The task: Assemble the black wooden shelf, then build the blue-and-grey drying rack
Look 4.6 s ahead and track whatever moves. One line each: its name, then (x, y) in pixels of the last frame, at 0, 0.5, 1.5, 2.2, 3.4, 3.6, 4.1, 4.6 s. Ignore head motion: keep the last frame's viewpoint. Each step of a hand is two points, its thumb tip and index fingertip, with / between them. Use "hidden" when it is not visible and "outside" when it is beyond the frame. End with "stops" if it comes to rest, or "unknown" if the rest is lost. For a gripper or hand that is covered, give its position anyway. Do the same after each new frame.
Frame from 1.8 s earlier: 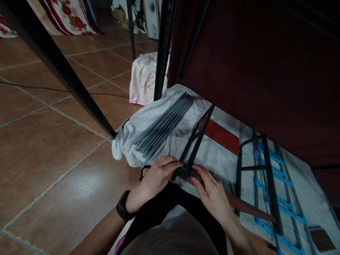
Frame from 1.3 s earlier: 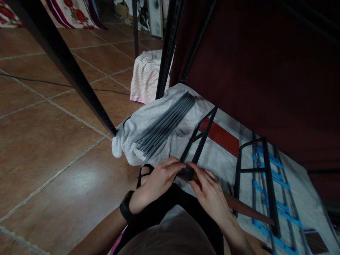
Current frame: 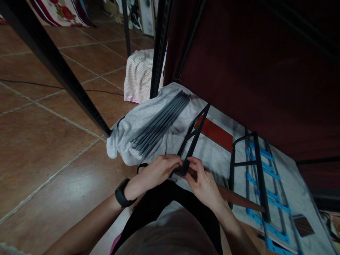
left hand: (178, 165)/(182, 169) (179, 165)/(182, 170) (185, 168)/(183, 167) (190, 171)/(186, 170) (188, 171)/(185, 171) (188, 169)/(184, 170) stops
right hand: (189, 174)/(187, 160) (191, 174)/(189, 159) (191, 175)/(189, 173) (192, 177)/(189, 174) (195, 178)/(194, 178) stops

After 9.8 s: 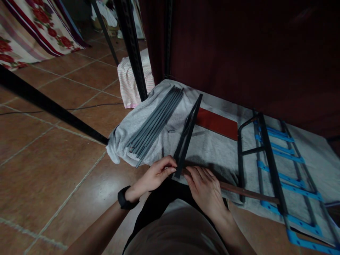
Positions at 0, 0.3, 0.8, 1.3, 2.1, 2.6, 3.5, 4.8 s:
left hand: (176, 169)/(175, 170) (167, 167)/(169, 167) (168, 174)/(171, 171) (173, 170)/(172, 172) (173, 166)/(171, 171) (174, 167)/(172, 171) (172, 169)/(173, 172) (172, 171)/(171, 168)
right hand: (187, 175)/(185, 172) (186, 178)/(183, 162) (186, 174)/(174, 163) (190, 172)/(178, 161) (197, 178)/(193, 178) (196, 178)/(193, 177) (195, 178)/(195, 179) (194, 178)/(195, 180)

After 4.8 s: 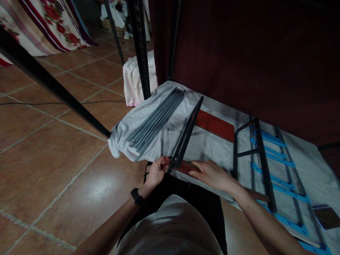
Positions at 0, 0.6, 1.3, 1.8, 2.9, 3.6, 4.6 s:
right hand: (191, 171)/(191, 174) (190, 171)/(192, 174) (190, 171)/(192, 174) (189, 171)/(190, 173) (187, 170)/(176, 157) stops

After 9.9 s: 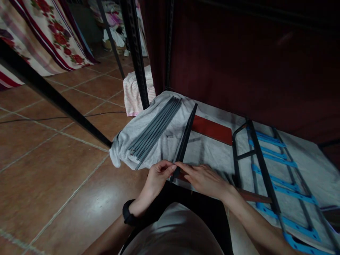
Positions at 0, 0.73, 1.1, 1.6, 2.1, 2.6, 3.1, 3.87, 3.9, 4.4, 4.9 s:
left hand: (177, 165)/(175, 170) (175, 167)/(173, 173) (176, 168)/(175, 171) (175, 168)/(175, 173) (177, 166)/(174, 173) (177, 166)/(174, 172) (176, 168)/(176, 173) (178, 167)/(175, 172) (177, 166)/(175, 172) (170, 174)/(173, 174) unknown
right hand: (187, 176)/(175, 165) (187, 176)/(188, 176) stops

